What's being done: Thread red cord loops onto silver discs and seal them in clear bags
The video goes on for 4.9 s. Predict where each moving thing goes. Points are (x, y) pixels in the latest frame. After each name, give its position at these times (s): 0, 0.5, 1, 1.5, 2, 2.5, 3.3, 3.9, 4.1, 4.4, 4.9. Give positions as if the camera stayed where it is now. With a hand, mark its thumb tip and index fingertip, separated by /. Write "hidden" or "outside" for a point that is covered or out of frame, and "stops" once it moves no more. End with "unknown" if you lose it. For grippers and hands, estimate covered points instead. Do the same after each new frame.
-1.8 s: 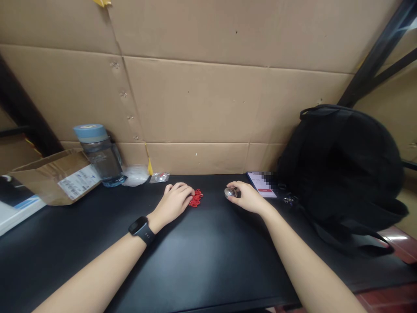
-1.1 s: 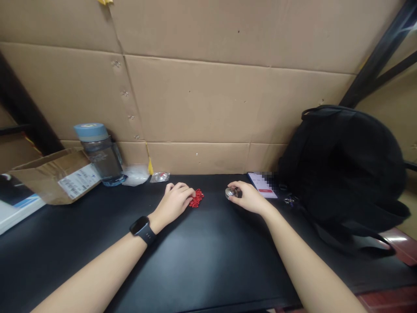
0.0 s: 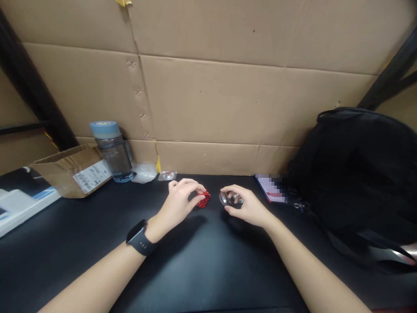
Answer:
silver disc: (223, 199) (217, 198) (212, 202) (213, 202) (215, 202) (214, 209) (221, 220) stops
red cord loop: (207, 196) (210, 199) (212, 200) (215, 199) (215, 201) (215, 205) (221, 215) stops
left hand: (204, 195)/(204, 194) (205, 196)/(208, 198) (206, 200)/(210, 200) (206, 200)/(210, 200) (210, 200)/(211, 201) (216, 213)/(217, 203) (201, 207)/(199, 205) (202, 207)/(200, 205) (201, 204)/(201, 205) (201, 201)/(200, 203) (204, 219)/(203, 216)
right hand: (229, 208)/(221, 194) (218, 208)/(222, 189) (213, 213)/(218, 201) (213, 212)/(220, 200) (219, 201)/(217, 205) (221, 202)/(220, 205) (224, 215)/(226, 214) (234, 202)/(234, 205) (238, 200)/(237, 202) (240, 199)/(240, 200) (241, 202)/(241, 201)

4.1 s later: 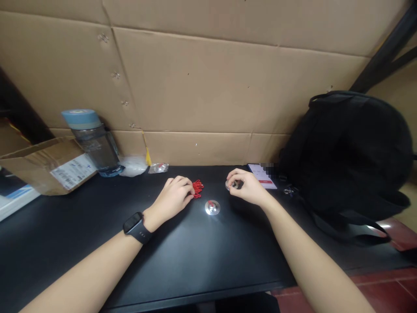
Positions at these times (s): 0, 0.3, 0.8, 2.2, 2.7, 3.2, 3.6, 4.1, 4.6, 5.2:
silver disc: hidden (229, 185) (230, 185) (230, 184) (230, 185) (212, 185) (203, 191) stops
red cord loop: hidden hidden (196, 208) (194, 197) (196, 192) (200, 191) (201, 191) stops
left hand: (194, 195)/(194, 196) (193, 191)/(192, 193) (197, 209)/(195, 206) (195, 197)/(195, 199) (194, 191)/(195, 193) (198, 190)/(199, 192) (200, 190)/(202, 195) stops
right hand: (230, 189)/(229, 190) (233, 187)/(232, 188) (232, 190)/(232, 189) (231, 189)/(229, 181) (232, 188)/(229, 182) (214, 195)/(212, 179) (203, 205)/(206, 186) (204, 201)/(211, 187) (204, 197)/(208, 193) (206, 196)/(206, 193)

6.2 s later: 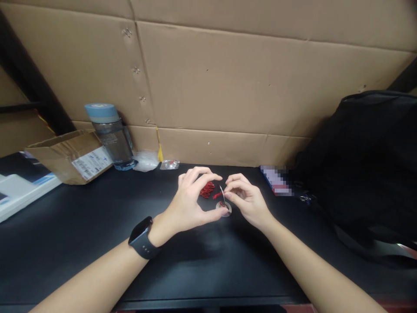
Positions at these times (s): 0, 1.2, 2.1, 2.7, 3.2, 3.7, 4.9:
silver disc: (224, 210) (224, 210) (224, 209) (223, 208) (227, 210) (233, 208) (222, 192)
silver disc: (223, 194) (222, 202) (207, 207) (200, 212) (199, 212) (204, 204) (218, 192)
red cord loop: hidden hidden (224, 206) (225, 205) (231, 206) (236, 204) (225, 193)
red cord loop: (217, 196) (222, 197) (209, 204) hidden hidden hidden (215, 193)
left hand: (224, 206)/(221, 182) (220, 199)/(220, 201) (211, 204)/(210, 206) (202, 205)/(198, 210) (200, 202)/(198, 208) (201, 198)/(201, 199) (214, 189)/(214, 194)
right hand: (225, 194)/(225, 194) (225, 196)/(225, 198) (225, 199)/(223, 198) (225, 206)/(223, 208) (232, 205)/(230, 208) (236, 205)/(235, 208) (226, 193)/(224, 194)

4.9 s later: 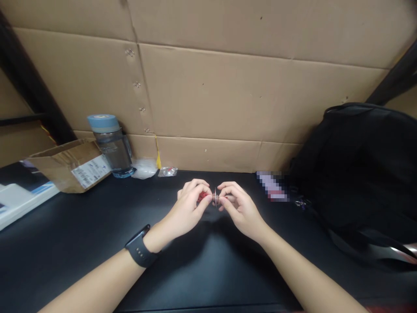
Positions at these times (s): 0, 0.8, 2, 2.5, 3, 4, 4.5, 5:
silver disc: (218, 198) (216, 199) (220, 203) (220, 202) (220, 204) (234, 191) (235, 204) (247, 219)
silver disc: (214, 198) (215, 199) (219, 203) (218, 202) (219, 204) (233, 191) (234, 204) (246, 220)
red cord loop: (221, 199) (220, 201) (228, 203) (228, 202) (229, 204) (241, 192) (241, 202) (252, 215)
red cord loop: (211, 199) (211, 202) (214, 205) (214, 205) (215, 206) (229, 193) hidden hidden
small clear plastic bag: hidden hidden hidden (143, 167) (137, 169) (211, 215) (217, 220) (227, 213)
left hand: (210, 195)/(210, 200) (211, 198)/(209, 200) (150, 178)/(155, 170) (143, 176)/(147, 170) (136, 173)/(140, 170) (219, 247)/(216, 248) (220, 269)/(229, 242) (227, 258)/(237, 237)
right hand: (222, 199)/(219, 201) (219, 201)/(215, 190) (221, 213)/(215, 197) (222, 213)/(216, 197) (222, 213)/(216, 198) (235, 199)/(230, 185) (237, 211)/(231, 198) (253, 227)/(240, 214)

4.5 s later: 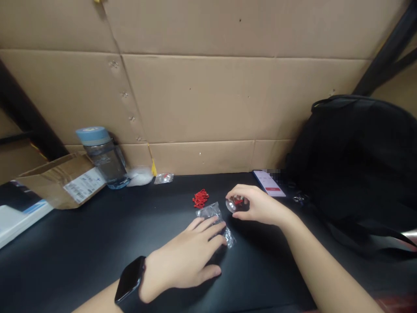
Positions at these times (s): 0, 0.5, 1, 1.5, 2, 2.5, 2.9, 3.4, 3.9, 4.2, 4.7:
silver disc: (232, 204) (245, 219) (245, 220) (236, 215) (228, 209) (224, 209) stops
silver disc: (231, 205) (245, 220) (244, 221) (236, 217) (228, 210) (224, 210) stops
red cord loop: (238, 203) (250, 214) (248, 215) (237, 212) (230, 206) (223, 206) (223, 204) (223, 207) (221, 205) hidden hidden
small clear plastic bag: (216, 223) (225, 215) (227, 214) (225, 212) (226, 212) (226, 219) (228, 218) (226, 211) (223, 205) (223, 205) (222, 209)
left hand: (220, 272)/(229, 244) (227, 261)/(237, 238) (230, 254)/(238, 235) (231, 254)/(237, 229) (230, 253)/(236, 232) (221, 246)/(220, 237) (216, 225)/(224, 219) (220, 219)/(219, 216) (209, 203)/(207, 199) (210, 218)/(223, 213) (213, 222)/(220, 213)
right hand: (235, 212)/(228, 198) (252, 227)/(239, 214) (250, 231)/(239, 216) (244, 223)/(230, 210) (234, 212)/(226, 201) (227, 218)/(221, 204) (235, 217)/(230, 214) (237, 211)/(235, 214) (241, 201)/(236, 200) (243, 215)/(233, 218) (231, 213)/(218, 207)

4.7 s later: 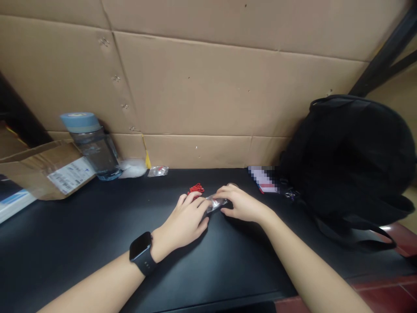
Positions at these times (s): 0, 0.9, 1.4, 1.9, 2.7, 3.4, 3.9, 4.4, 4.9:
silver disc: (216, 204) (212, 201) (197, 188) (172, 180) (175, 171) stops
silver disc: (216, 205) (212, 202) (197, 189) (172, 181) (175, 172) stops
red cord loop: hidden (217, 200) (201, 188) (176, 178) (178, 170) stops
small clear plastic bag: (216, 204) (211, 201) (196, 189) (171, 180) (174, 171) stops
left hand: (207, 217)/(214, 208) (202, 201)/(204, 190) (192, 189)/(184, 179) (166, 177)/(161, 172) (181, 184)/(181, 176) (196, 205)/(193, 201) (198, 198)/(194, 200) (193, 194)/(193, 196) (196, 197)/(196, 196)
right hand: (224, 208)/(212, 202) (218, 203)/(216, 192) (216, 199)/(214, 187) (218, 200)/(214, 187) (232, 188)/(228, 184) (234, 193)/(228, 185) (235, 190)/(230, 182) (231, 191)/(227, 183) (227, 196)/(223, 183)

